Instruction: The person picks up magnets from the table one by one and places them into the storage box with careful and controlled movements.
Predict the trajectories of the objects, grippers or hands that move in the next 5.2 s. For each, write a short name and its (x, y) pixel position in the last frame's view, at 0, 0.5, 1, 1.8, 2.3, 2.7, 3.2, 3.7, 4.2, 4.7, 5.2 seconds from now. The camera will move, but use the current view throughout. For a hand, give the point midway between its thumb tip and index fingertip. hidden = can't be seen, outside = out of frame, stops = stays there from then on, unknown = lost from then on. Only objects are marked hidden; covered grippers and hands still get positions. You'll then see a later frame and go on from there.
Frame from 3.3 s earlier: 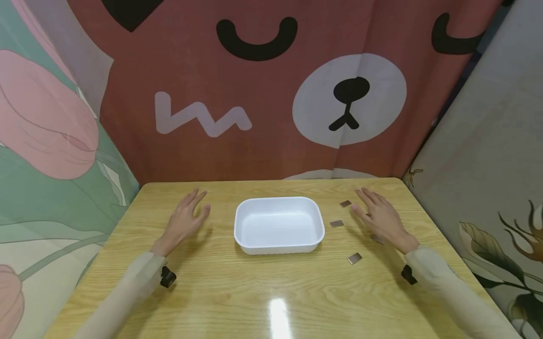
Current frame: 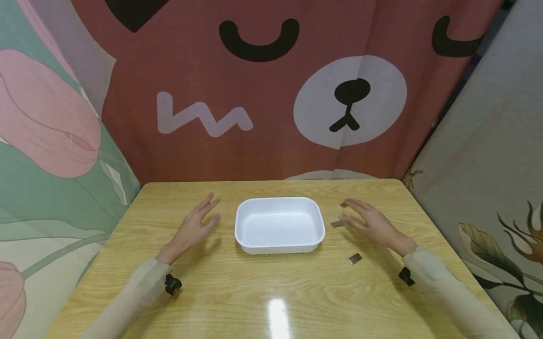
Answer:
left hand: (221, 207) (225, 212) (228, 214) (233, 217) (236, 218) unknown
right hand: (348, 211) (346, 213) (345, 215) (342, 220) (343, 224) (342, 227) stops

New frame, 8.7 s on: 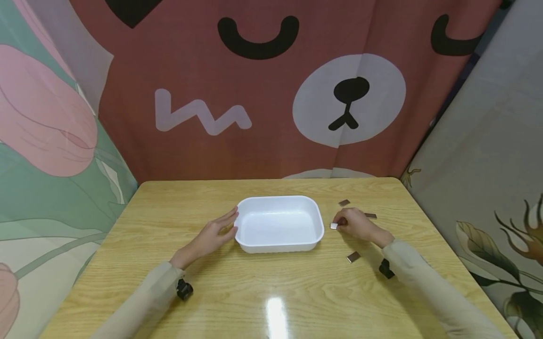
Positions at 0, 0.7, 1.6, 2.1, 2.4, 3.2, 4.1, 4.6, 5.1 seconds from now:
small flat silver rectangular magnet: (334, 226) (334, 225) (335, 226) (335, 225) (336, 223) (339, 214) (334, 213) (331, 212) (329, 212)
right hand: (338, 226) (338, 227) (339, 226) (340, 225) (341, 222) (344, 215) (339, 213) (337, 213) (334, 212)

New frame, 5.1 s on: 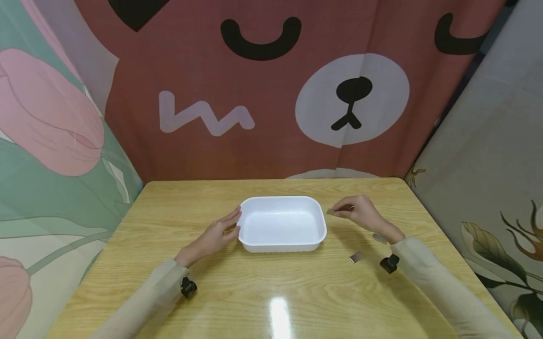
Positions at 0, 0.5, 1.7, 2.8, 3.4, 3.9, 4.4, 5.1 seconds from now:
small flat silver rectangular magnet: (331, 212) (326, 212) (316, 213) (309, 215) (305, 217) (304, 218) (301, 220) (298, 222)
right hand: (336, 212) (331, 213) (321, 215) (314, 216) (310, 218) (309, 220) (307, 221) (302, 223)

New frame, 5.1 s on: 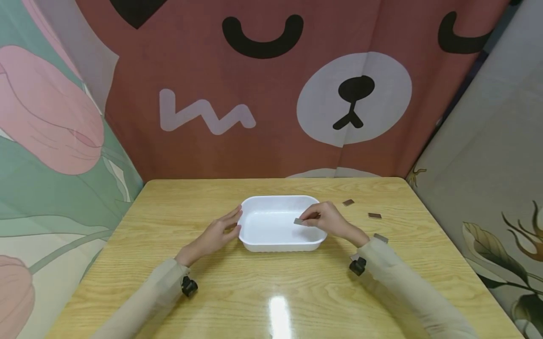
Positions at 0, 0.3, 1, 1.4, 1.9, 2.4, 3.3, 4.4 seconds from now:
small flat silver rectangular magnet: (299, 221) (298, 222) (294, 223) (291, 223) (289, 225) (286, 227) hidden (278, 233)
right hand: (303, 222) (302, 223) (299, 224) (296, 224) (294, 226) (291, 228) unknown

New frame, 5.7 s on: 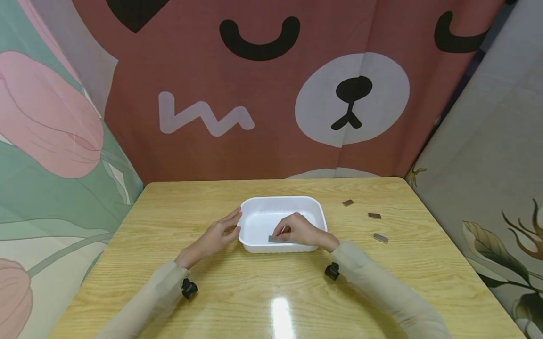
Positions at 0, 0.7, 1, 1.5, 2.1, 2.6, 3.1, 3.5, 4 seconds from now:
small flat silver rectangular magnet: (273, 239) (270, 241) (268, 242) (268, 242) (266, 243) (265, 243) (263, 244) stops
right hand: (277, 240) (274, 242) (273, 241) (271, 242) (270, 243) (269, 245) (268, 246) stops

